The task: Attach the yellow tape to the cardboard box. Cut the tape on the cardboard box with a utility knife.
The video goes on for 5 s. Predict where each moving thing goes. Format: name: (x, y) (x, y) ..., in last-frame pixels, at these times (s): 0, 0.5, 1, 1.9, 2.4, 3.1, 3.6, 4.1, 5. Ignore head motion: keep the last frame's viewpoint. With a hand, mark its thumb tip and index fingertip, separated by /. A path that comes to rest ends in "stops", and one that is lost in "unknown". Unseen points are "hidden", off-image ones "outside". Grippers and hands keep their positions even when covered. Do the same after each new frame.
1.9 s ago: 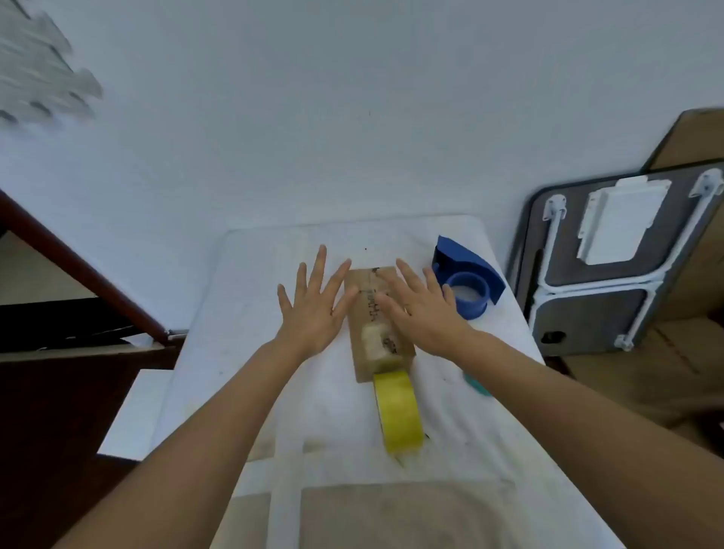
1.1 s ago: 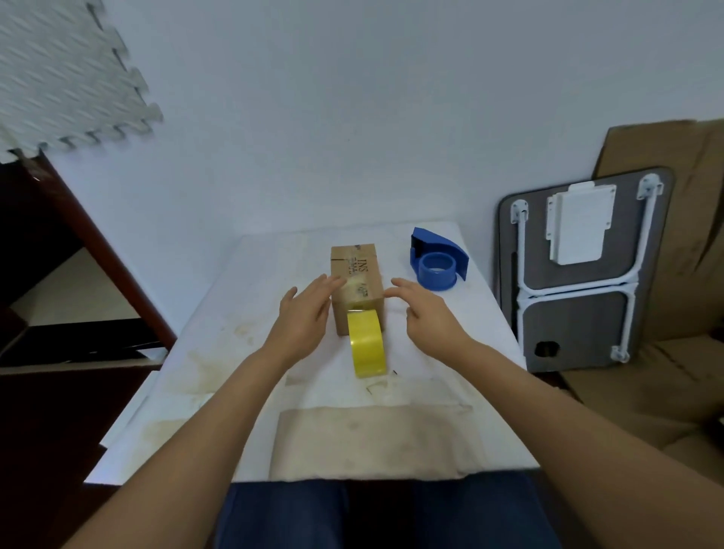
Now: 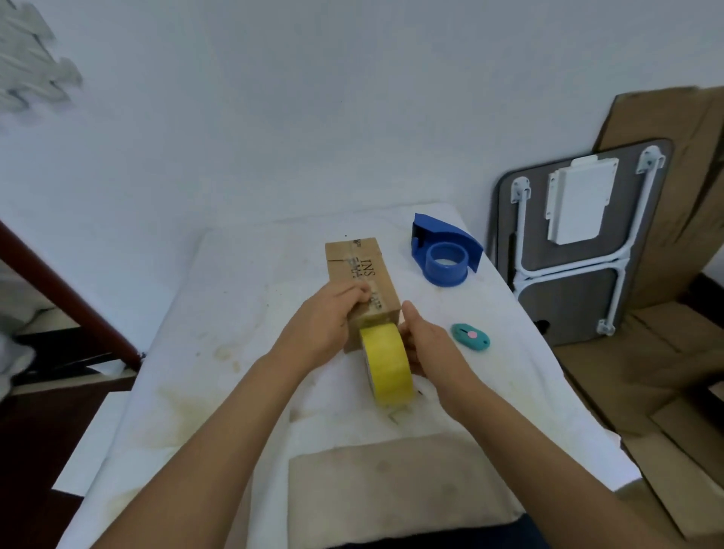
yellow tape roll: (387, 364) (387, 370) (391, 379) (390, 392) (384, 382) (386, 373) (386, 373) (386, 373) (372, 378)
small teal utility knife: (469, 336) (469, 336) (469, 336) (469, 336) (469, 336) (466, 328) (423, 275) (393, 284) (383, 297)
left hand: (341, 305)/(363, 294) (341, 305)/(373, 286) (344, 304)/(374, 286) (380, 307)/(377, 285) (377, 320)/(377, 288) (376, 323)/(377, 291) (378, 321)/(377, 291) (335, 270)/(340, 263) (383, 348)/(393, 367)
right hand: (401, 303)/(387, 340) (391, 339)/(376, 360) (392, 345)/(373, 361) (387, 350)/(370, 367) (379, 342)/(367, 365) (461, 325)/(471, 322) (420, 278)/(412, 274) (384, 280)/(382, 283) (376, 296)/(374, 281)

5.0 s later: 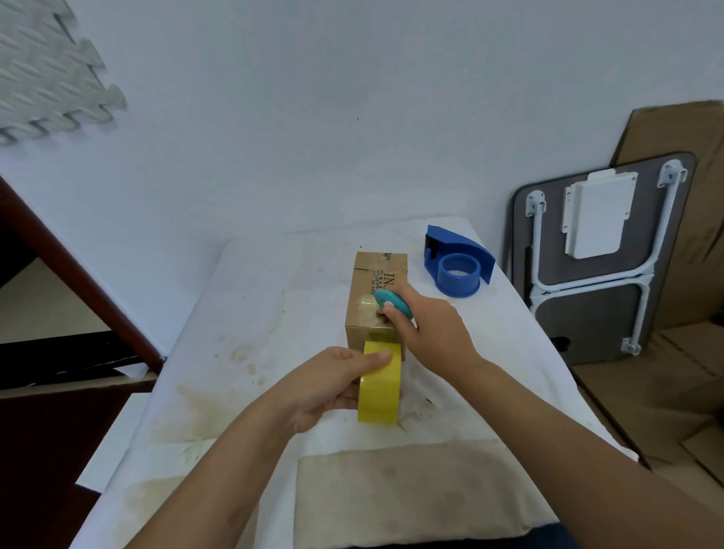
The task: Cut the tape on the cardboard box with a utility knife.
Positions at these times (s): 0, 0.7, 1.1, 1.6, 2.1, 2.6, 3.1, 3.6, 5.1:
yellow tape roll: (380, 383) (381, 390) (376, 392) (378, 394) (372, 408) (368, 410) (374, 405) (365, 409) (370, 410)
small teal utility knife: (393, 303) (391, 312) (392, 312) (391, 311) (393, 312) (394, 312) (393, 312) (394, 311) (389, 343)
left hand: (391, 352)/(400, 371) (393, 362)/(399, 384) (388, 364)/(395, 388) (390, 364)/(395, 388) (383, 370)/(385, 395) (372, 366)/(381, 382) (381, 366)/(390, 362) (379, 365)/(389, 372) (380, 362)/(392, 362)
right hand: (386, 302)/(385, 288) (385, 309)/(386, 293) (385, 307)/(385, 289) (385, 306)/(387, 290) (386, 307)/(387, 291) (386, 308)/(386, 292) (387, 307)/(387, 290) (388, 307)/(388, 293) (380, 342)/(382, 336)

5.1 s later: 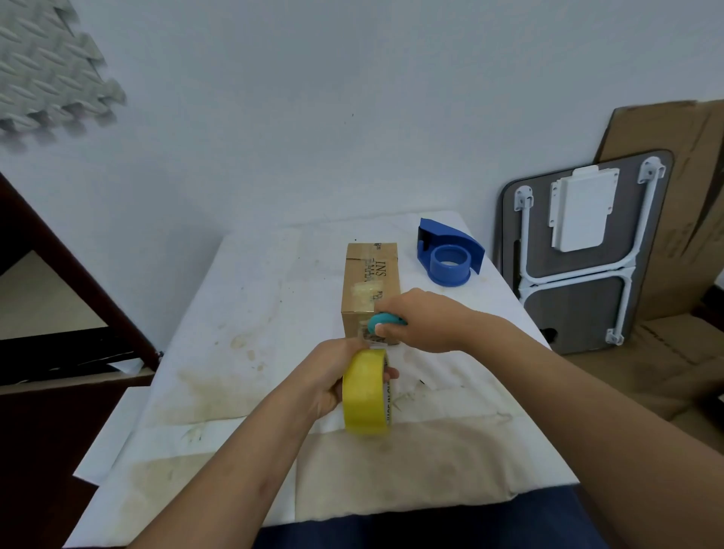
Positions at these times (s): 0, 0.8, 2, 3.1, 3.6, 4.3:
yellow tape roll: (366, 392) (365, 392) (366, 392) (360, 400) (363, 411) (354, 398)
small teal utility knife: (385, 324) (375, 328) (378, 331) hidden (386, 289) (383, 277)
small cardboard box: (371, 292) (371, 292) (371, 292) (369, 298) (372, 317) (368, 302)
left hand: (375, 345)/(387, 345) (376, 346)/(385, 347) (382, 349)/(389, 354) (379, 352)/(387, 358) (379, 358)/(382, 360) (360, 352)/(365, 355)
right hand: (375, 325)/(377, 321) (370, 327)/(374, 322) (378, 331)/(375, 325) (393, 299)/(368, 288) (377, 315)/(366, 303) (368, 299)/(365, 283)

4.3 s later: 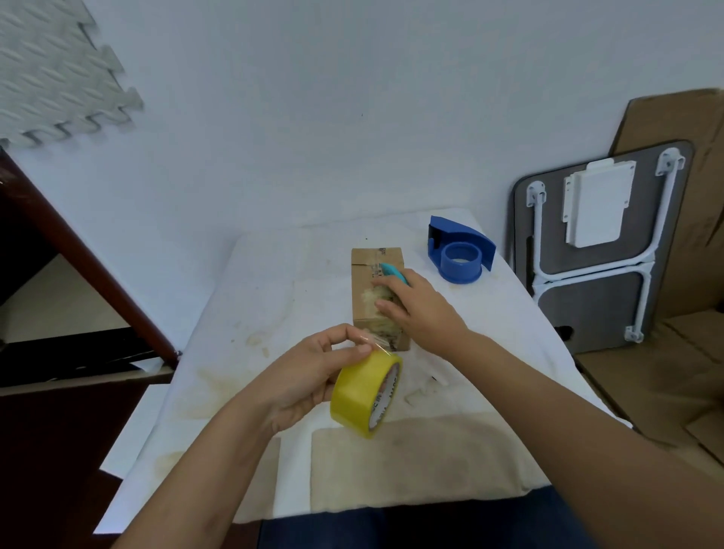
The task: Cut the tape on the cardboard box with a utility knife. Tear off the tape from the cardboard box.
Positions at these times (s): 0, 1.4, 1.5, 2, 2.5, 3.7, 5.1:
yellow tape roll: (365, 392) (487, 317) (505, 311) (496, 318) stops
small teal utility knife: (394, 274) (472, 278) (458, 291) (456, 306) (438, 363) (425, 350) (426, 341)
left hand: (371, 347)/(376, 351) (396, 276)/(415, 263) (382, 274)/(400, 263) (375, 313)/(394, 295) (376, 326)/(396, 294) (367, 326)/(392, 293) (361, 335)/(393, 294)
right hand: (378, 296)/(376, 281) (471, 301)/(471, 301) (461, 313)/(458, 311) (453, 303)/(444, 274) (414, 329)/(425, 347) (394, 338)/(397, 350) (400, 324)/(398, 334)

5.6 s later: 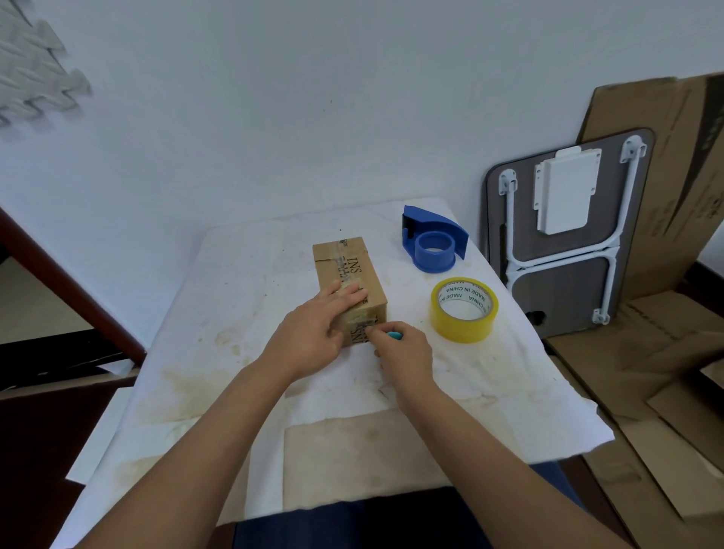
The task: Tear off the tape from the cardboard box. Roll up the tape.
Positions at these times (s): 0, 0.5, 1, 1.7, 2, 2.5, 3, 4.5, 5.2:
yellow tape roll: (464, 309) (464, 309) (464, 309) (464, 309) (464, 309) (464, 309) (475, 300) (454, 327) (446, 341)
small teal utility knife: (395, 335) (396, 335) (395, 330) (393, 314) (389, 310) (447, 277) (464, 320) (464, 308) (462, 320)
left hand: (331, 328)/(365, 285) (342, 323)/(366, 288) (370, 311)/(359, 297) (371, 324)/(357, 299) (369, 332)/(358, 296) (354, 304)/(346, 283) (420, 298)/(422, 281) (417, 291)/(418, 297) (420, 305)/(421, 306)
right hand: (368, 326)/(370, 330) (374, 328)/(373, 335) (372, 326)/(374, 333) (367, 318)/(369, 278) (369, 316)/(364, 276) (427, 276)/(427, 264) (452, 325)/(451, 316) (428, 298)/(428, 288) (427, 309)/(427, 304)

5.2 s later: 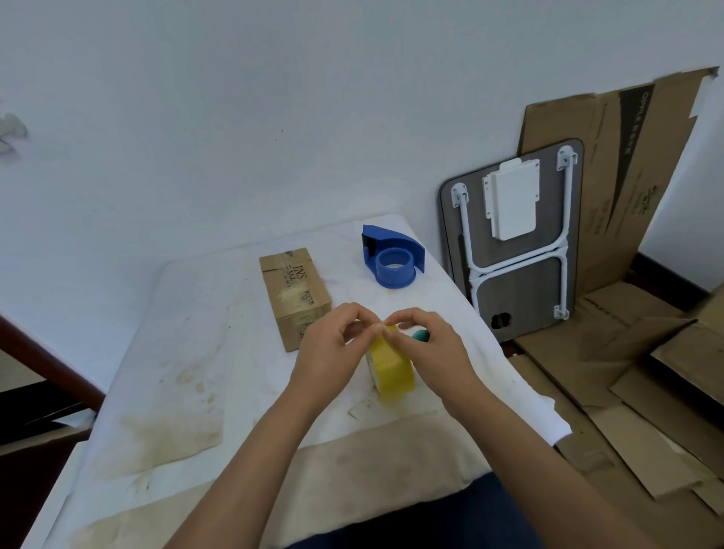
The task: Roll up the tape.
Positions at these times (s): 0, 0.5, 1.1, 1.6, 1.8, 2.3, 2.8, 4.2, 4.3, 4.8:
yellow tape roll: (390, 362) (388, 361) (388, 360) (390, 362) (390, 362) (390, 360) (392, 365) (384, 350) (385, 350) (399, 328)
left hand: (378, 324)/(380, 325) (374, 328)/(369, 298) (369, 332)/(370, 333) (372, 330)/(374, 314) (374, 329)/(375, 316) (370, 328)/(376, 323) (378, 327)/(379, 326) (371, 328)/(366, 315) (370, 326)/(365, 315) (347, 325)/(349, 313)
right hand: (385, 327)/(385, 322) (387, 324)/(387, 325) (389, 317)/(391, 311) (391, 318)/(387, 313) (391, 326)/(381, 318) (388, 323)/(379, 317) (387, 323)/(386, 325) (379, 339)/(379, 319) (379, 339)/(380, 318) (398, 320)/(404, 327)

